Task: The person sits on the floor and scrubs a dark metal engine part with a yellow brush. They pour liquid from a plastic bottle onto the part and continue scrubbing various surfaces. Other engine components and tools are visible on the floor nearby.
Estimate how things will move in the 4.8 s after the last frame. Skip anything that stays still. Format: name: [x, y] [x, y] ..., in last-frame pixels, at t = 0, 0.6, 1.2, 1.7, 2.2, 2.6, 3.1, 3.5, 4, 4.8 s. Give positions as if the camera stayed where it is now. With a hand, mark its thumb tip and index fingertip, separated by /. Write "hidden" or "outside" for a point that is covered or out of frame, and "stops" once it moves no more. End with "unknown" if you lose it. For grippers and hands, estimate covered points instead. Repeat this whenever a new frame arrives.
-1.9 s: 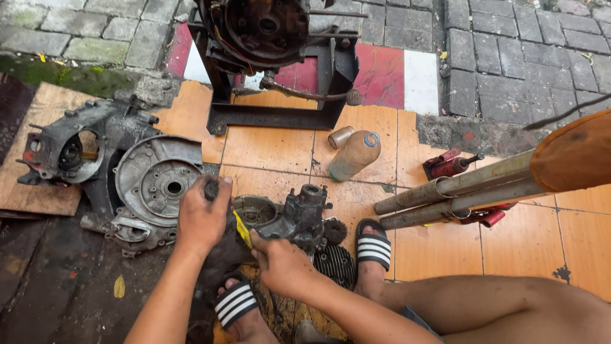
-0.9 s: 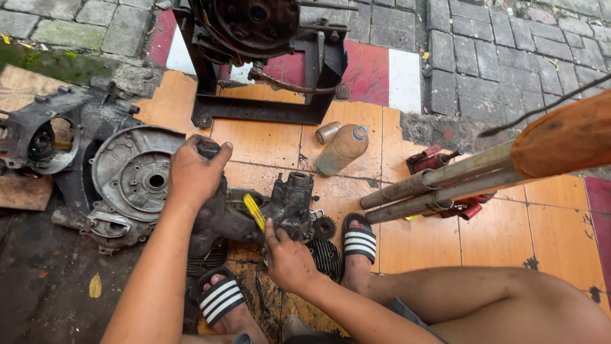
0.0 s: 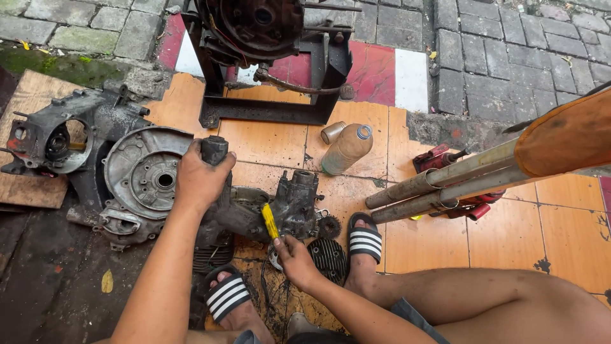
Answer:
yellow brush: [273, 226] [268, 237] [273, 222] [267, 221] [277, 225] [268, 224] [249, 234] [269, 225] [275, 227] [261, 220]
dark metal engine casing with long arm: [251, 220] [247, 216] [246, 210] [246, 209] [245, 215] [244, 209] [242, 213] stops
left hand: [232, 155]/[220, 156] [231, 150]/[218, 149] [226, 146]/[213, 149] [224, 144]/[212, 148] [228, 148]/[215, 152] [226, 146]/[215, 150] [227, 150]/[215, 153] stops
right hand: [274, 240]/[275, 250] [274, 244]/[277, 253] [280, 227]/[293, 233] [275, 225]/[289, 233] [286, 228]/[294, 235] [273, 231]/[284, 239] [257, 236]/[272, 244] [274, 229]/[285, 241] [279, 231]/[287, 244] [264, 228]/[275, 241]

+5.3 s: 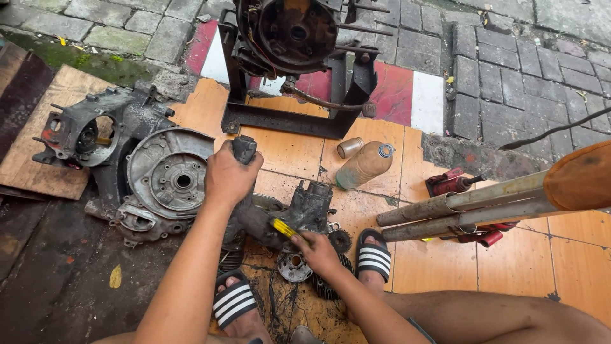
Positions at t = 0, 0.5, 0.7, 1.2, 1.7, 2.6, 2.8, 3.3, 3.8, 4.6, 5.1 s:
yellow brush: [287, 231] [286, 234] [268, 220] [272, 231] [284, 232] [292, 224] [313, 217] [319, 218] [320, 239] [340, 205] [321, 219]
right hand: [291, 239]/[299, 255] [291, 240]/[296, 259] [276, 225]/[285, 244] [284, 237]/[292, 252] [293, 238]/[301, 243] [292, 236]/[295, 252] [314, 227]/[323, 242] [320, 231]/[327, 243] [325, 249]/[332, 258] [349, 216]/[347, 217] [319, 236]/[323, 225]

